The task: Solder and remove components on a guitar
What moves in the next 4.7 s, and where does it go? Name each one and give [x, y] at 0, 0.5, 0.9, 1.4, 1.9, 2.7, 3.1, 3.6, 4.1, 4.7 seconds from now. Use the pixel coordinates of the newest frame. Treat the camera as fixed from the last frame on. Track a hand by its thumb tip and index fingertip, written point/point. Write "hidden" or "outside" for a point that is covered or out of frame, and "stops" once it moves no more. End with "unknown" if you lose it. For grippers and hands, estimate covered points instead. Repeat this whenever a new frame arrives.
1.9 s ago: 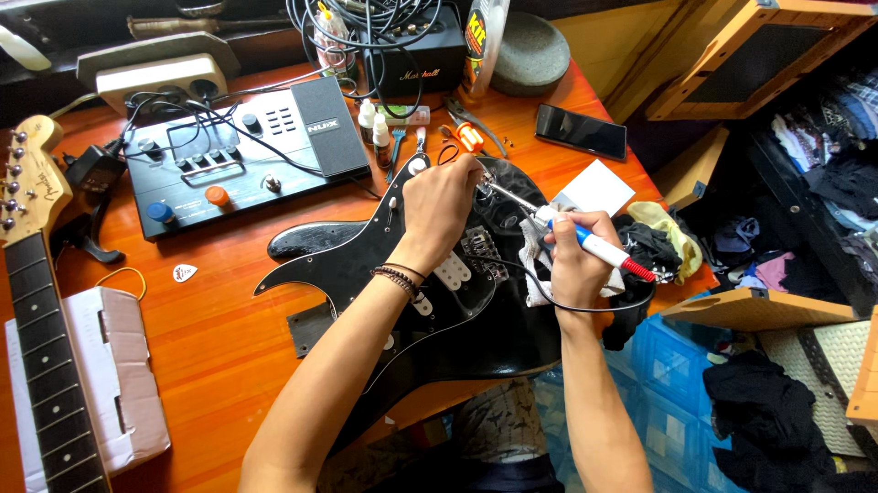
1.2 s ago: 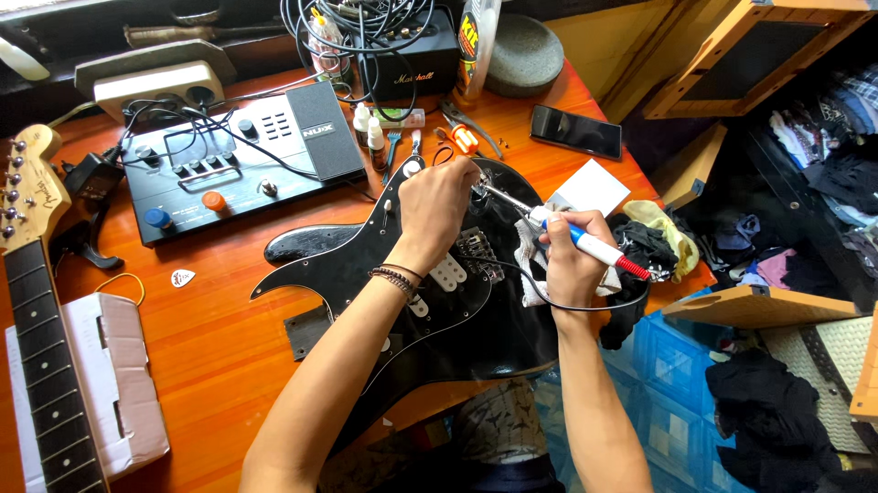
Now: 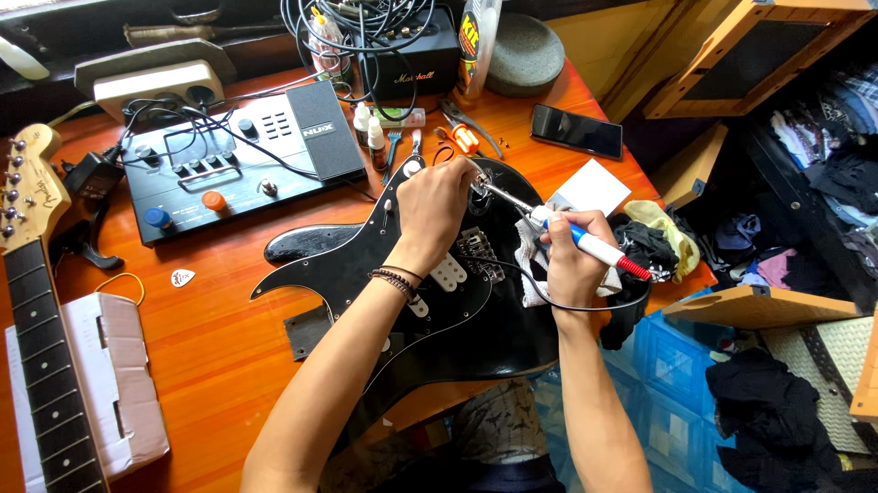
white and blue soldering iron: [569, 231] [572, 231] [571, 229] [582, 213] [589, 194] [582, 194] stops
right hand: [555, 212]/[557, 215] [556, 213]/[558, 215] [556, 211]/[558, 214] [575, 198]/[577, 211] [583, 180]/[589, 196] [575, 178]/[576, 194] stops

